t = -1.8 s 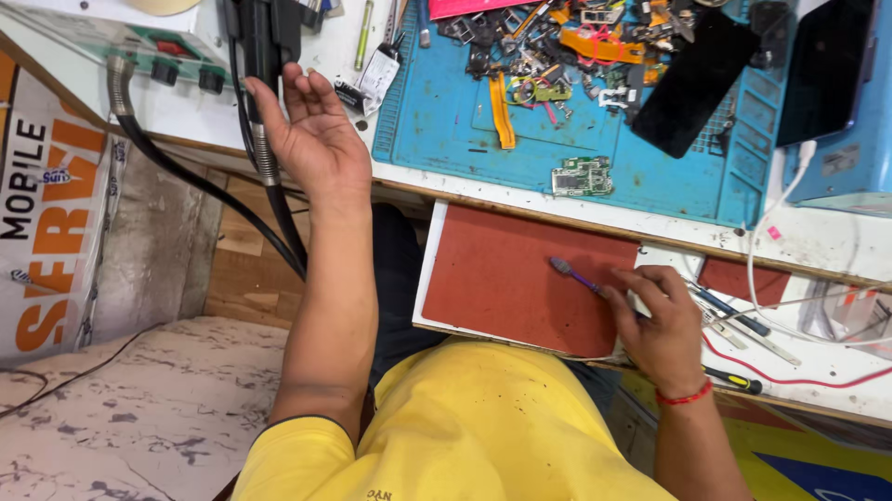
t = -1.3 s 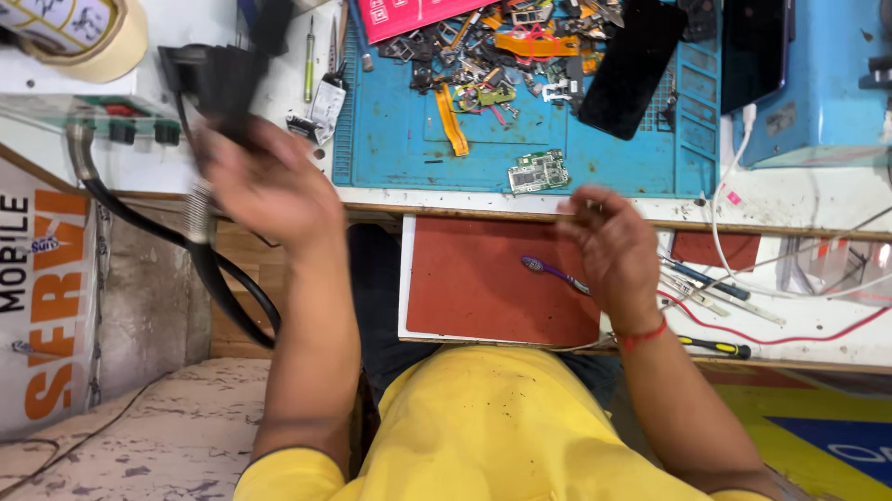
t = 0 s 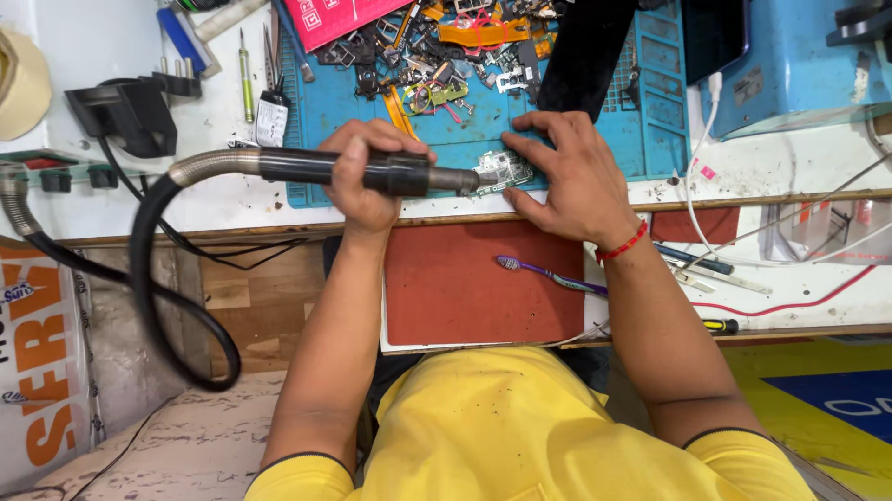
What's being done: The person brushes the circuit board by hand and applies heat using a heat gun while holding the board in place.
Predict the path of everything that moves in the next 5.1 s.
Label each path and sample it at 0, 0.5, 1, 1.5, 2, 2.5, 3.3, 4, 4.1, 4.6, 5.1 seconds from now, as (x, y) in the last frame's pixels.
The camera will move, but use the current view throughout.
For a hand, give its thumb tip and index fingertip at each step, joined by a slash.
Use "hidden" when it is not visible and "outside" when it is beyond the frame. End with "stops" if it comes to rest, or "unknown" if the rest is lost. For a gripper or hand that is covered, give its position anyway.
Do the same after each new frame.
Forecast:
black heat gun handpiece with hose: (355, 170) (351, 171) (359, 179) (361, 180) (358, 180) (356, 179) (368, 187) (349, 180) stops
left hand: (354, 143)/(387, 149) (359, 145)/(389, 147) (369, 153)/(391, 153) (371, 152)/(393, 155) (368, 157)/(392, 158) (366, 154)/(389, 153) (388, 163)/(401, 167) (358, 154)/(383, 158) (372, 156)/(393, 161) stops

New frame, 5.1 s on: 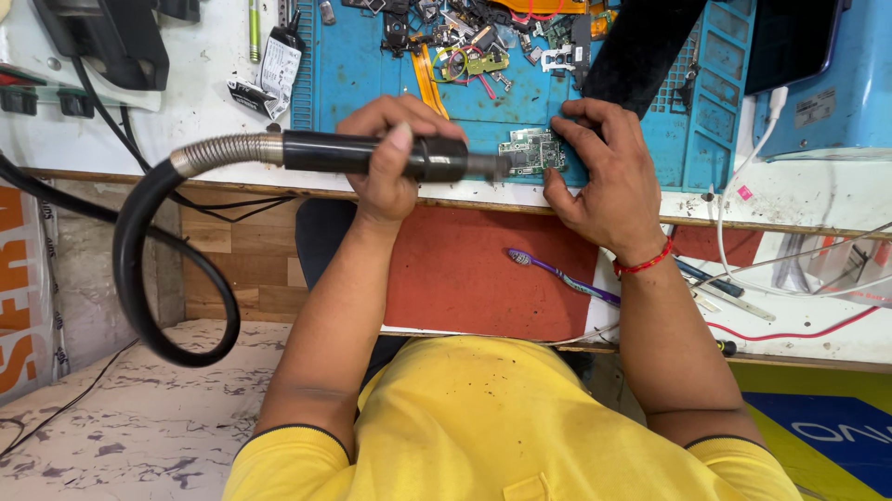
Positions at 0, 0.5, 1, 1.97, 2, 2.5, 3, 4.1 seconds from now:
left hand: (403, 130)/(424, 135) (411, 122)/(428, 126) (411, 122)/(425, 125) (420, 136)/(429, 140) (425, 143)/(433, 145) (416, 131)/(430, 135) stops

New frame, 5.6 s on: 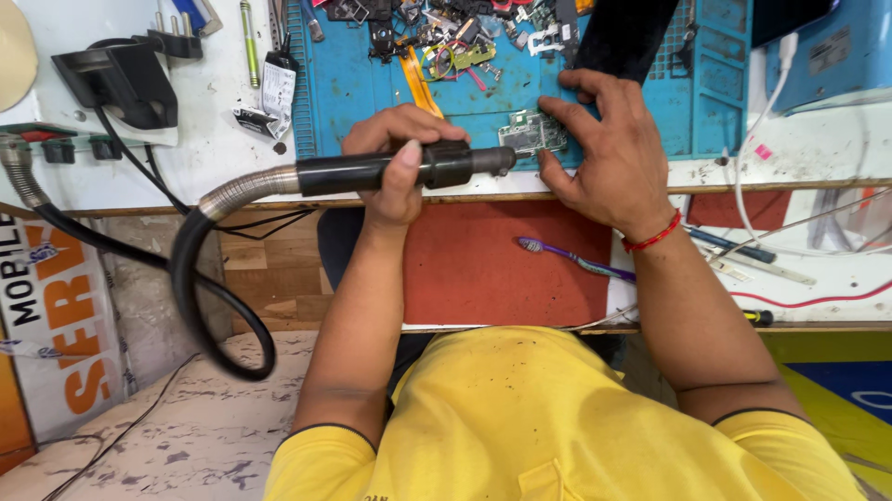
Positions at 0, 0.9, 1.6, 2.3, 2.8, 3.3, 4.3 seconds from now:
left hand: (415, 148)/(426, 141) (411, 137)/(420, 138) (405, 137)/(417, 138) (393, 123)/(408, 129) (393, 123)/(412, 128) (408, 124)/(422, 130) (416, 137)/(429, 136)

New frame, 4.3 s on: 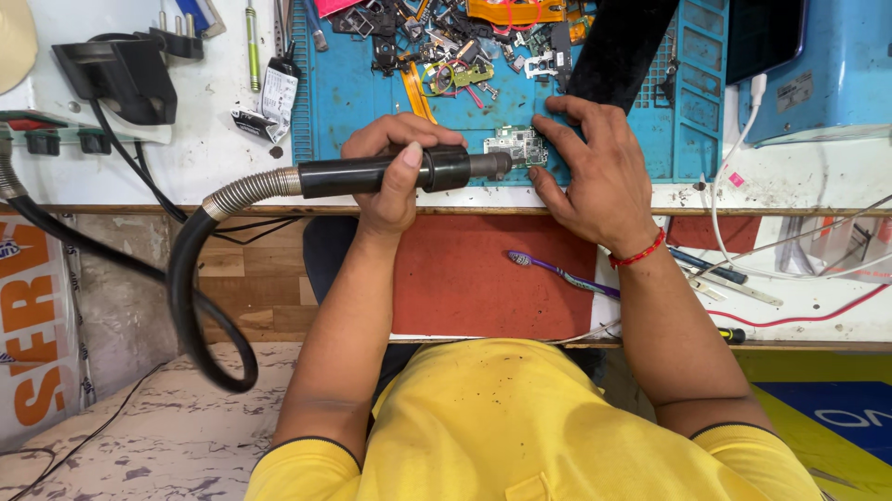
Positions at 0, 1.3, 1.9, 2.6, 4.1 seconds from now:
black heat gun handpiece with hose: (390, 173) (387, 177) (372, 164) (373, 164) (378, 172)
left hand: (417, 148)/(427, 148) (414, 152)/(425, 157) (381, 134)/(401, 136) (386, 134)/(406, 138) (398, 145)/(411, 148)

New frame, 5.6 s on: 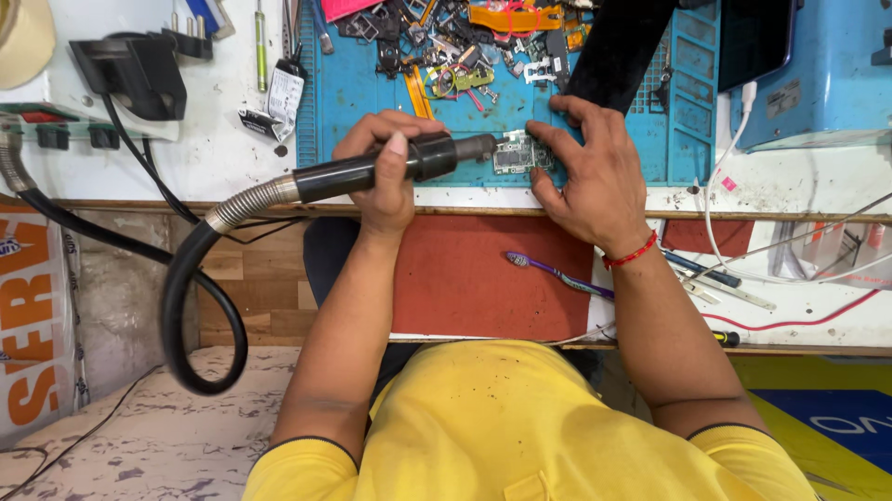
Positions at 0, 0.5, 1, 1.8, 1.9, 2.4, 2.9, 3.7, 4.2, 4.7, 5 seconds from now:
left hand: (396, 142)/(412, 140) (396, 139)/(412, 140) (407, 146)/(418, 151) (392, 148)/(410, 151) (392, 140)/(408, 143) (398, 147)/(411, 149) (420, 160)/(429, 158) (405, 141)/(415, 145) (403, 138)/(416, 143) (418, 148)/(424, 150) (413, 148)/(422, 150)

